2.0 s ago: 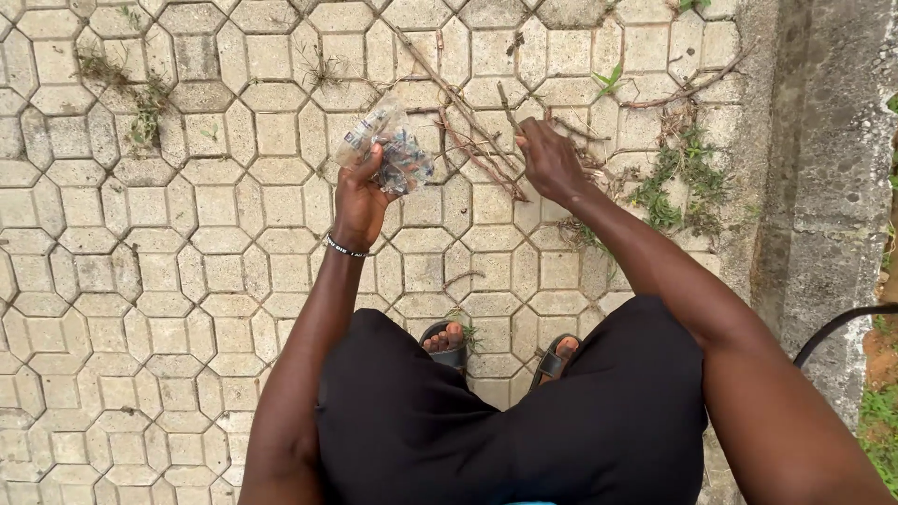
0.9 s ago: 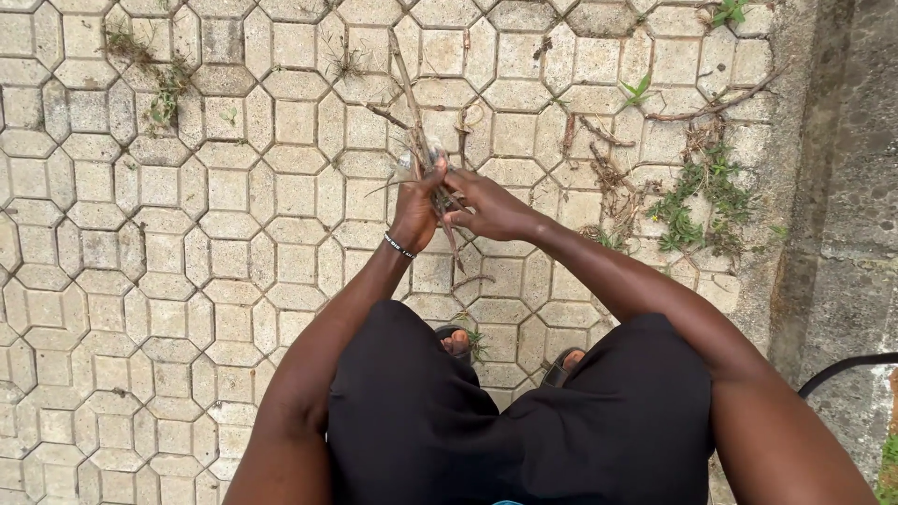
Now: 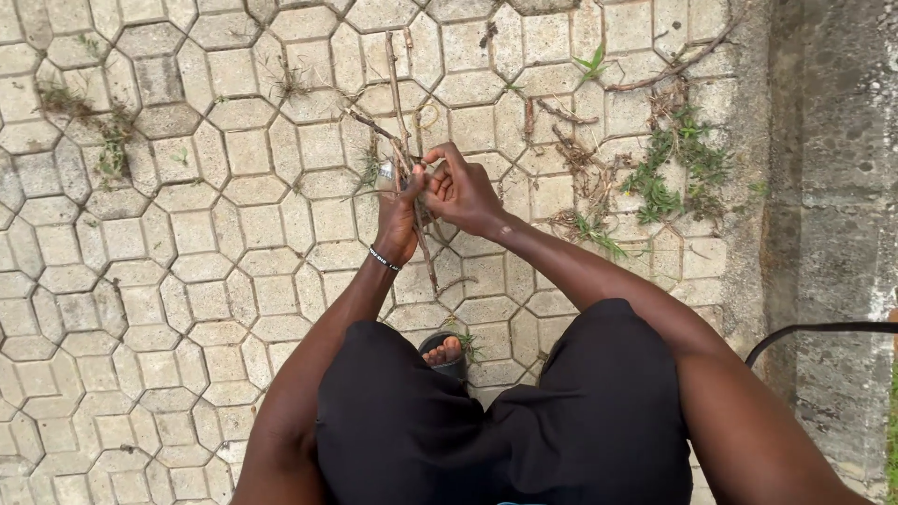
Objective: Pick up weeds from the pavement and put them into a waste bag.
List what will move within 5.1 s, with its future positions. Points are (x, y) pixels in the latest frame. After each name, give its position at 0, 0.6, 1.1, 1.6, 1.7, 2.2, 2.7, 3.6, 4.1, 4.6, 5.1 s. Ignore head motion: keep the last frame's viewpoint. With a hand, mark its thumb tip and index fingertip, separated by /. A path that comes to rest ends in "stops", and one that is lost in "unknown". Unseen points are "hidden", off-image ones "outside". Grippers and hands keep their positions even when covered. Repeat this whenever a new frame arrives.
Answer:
bundle of dry twigs: (408, 175) (466, 168) (501, 172) (514, 168) (524, 170) (497, 170) (471, 173) (478, 164) (416, 206) hidden hidden
crumpled clear plastic wrapper with blue print: (391, 171) (450, 170) (478, 169) (491, 164) (495, 166) (483, 183) (470, 200) (449, 157) (414, 210) hidden hidden
left hand: (422, 176)/(433, 179) (491, 176)/(491, 181) (519, 176)/(517, 187) (532, 177)/(528, 184) (529, 175)/(537, 183) (509, 175)/(516, 178) (481, 165)/(484, 166) (480, 173)/(493, 166) (460, 235)/(471, 234) unknown
right hand: (428, 194)/(430, 164) (561, 140)/(565, 128) (617, 167)/(633, 163) (562, 165)/(576, 148) (531, 172)/(539, 156) (617, 107)/(618, 58) (556, 108)/(563, 95) (495, 171)/(496, 148) (460, 223)/(448, 190) unknown

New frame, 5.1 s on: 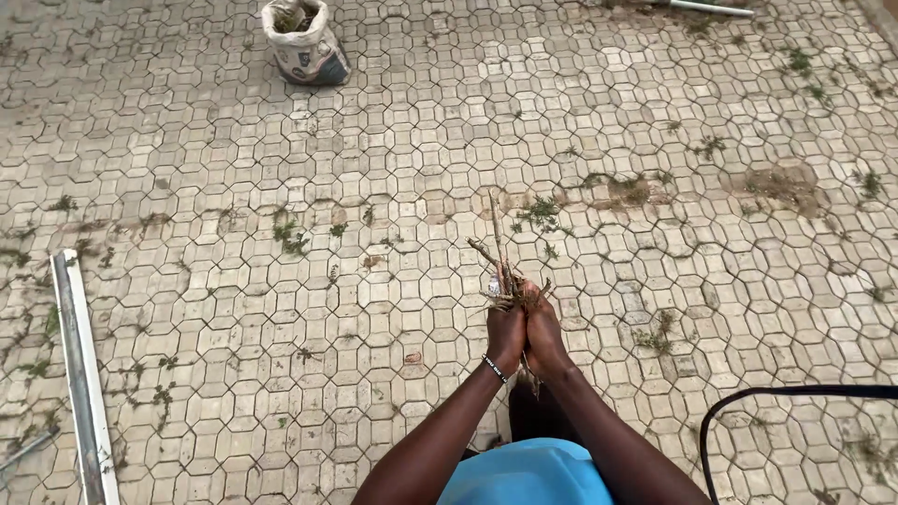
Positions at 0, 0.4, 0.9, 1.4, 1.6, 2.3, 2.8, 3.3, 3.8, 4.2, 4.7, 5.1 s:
bundle of dry twigs: (505, 282) (383, 176) (305, 61) outside outside outside outside (298, 15) (293, 3) (293, 3) (293, 3) hidden
crumpled clear plastic wrapper with blue print: (495, 288) (380, 197) hidden hidden hidden (294, 1) (294, 1) (294, 1) (294, 1) (294, 1) (294, 1) hidden
left hand: (522, 304)/(531, 313) (401, 181)/(410, 185) (321, 70)/(327, 72) outside outside outside/(288, 2) (275, 12)/(261, 13) (265, 7)/(258, 6) outside outside outside outside
right hand: (531, 292)/(514, 287) (401, 168)/(391, 179) (320, 66)/(317, 76) outside outside outside (288, 14)/outside (299, 25)/(289, 15) outside outside outside outside

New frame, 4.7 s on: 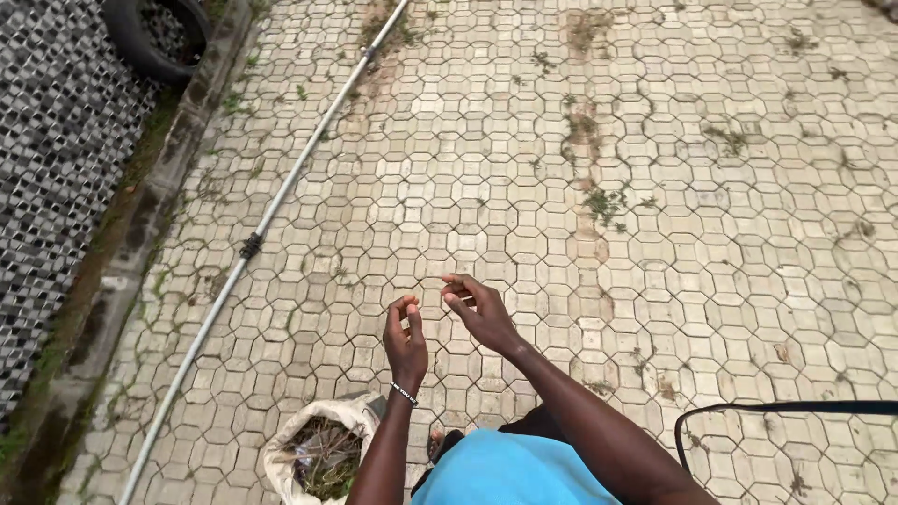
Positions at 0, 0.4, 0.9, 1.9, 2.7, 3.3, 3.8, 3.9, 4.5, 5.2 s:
left hand: (413, 305)/(414, 298) (689, 230)/(686, 235) (830, 138)/(823, 148) outside outside outside outside outside outside outside
right hand: (445, 295)/(442, 275) (723, 251)/(719, 241) (876, 158)/(873, 157) outside outside outside outside outside outside outside

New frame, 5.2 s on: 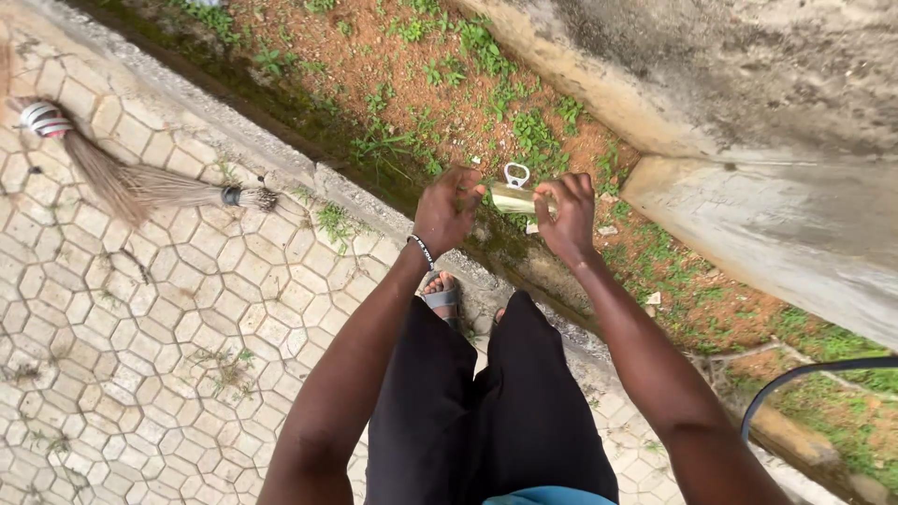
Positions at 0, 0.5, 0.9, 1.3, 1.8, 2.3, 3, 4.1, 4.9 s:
gold tin lid with pull ring: (515, 196) (240, 184) outside outside outside outside outside outside outside
left hand: (484, 188)/(473, 177) (160, 151)/(163, 157) outside outside outside outside outside outside outside
right hand: (538, 195)/(539, 192) (275, 154)/(277, 149) outside outside outside outside outside outside outside

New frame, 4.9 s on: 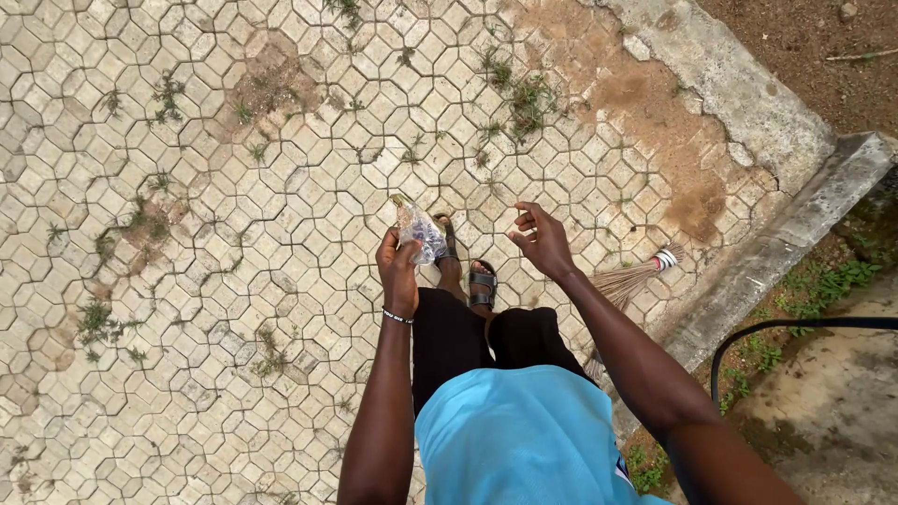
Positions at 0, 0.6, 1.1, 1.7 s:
gold tin lid with pull ring: (407, 206) (475, 98) (484, 81) (466, 64)
clear plastic sachet with purple print: (422, 234) (473, 117) (478, 101) (467, 87)
clump of green weeds: (528, 102) (528, 102) (523, 94) (498, 94)
left hand: (418, 239)/(412, 236) (466, 120)/(466, 121) (470, 106)/(473, 99) (460, 91)/(460, 91)
right hand: (508, 236)/(515, 206) (527, 157)/(535, 108) (516, 113)/(528, 99) (486, 76)/(485, 54)

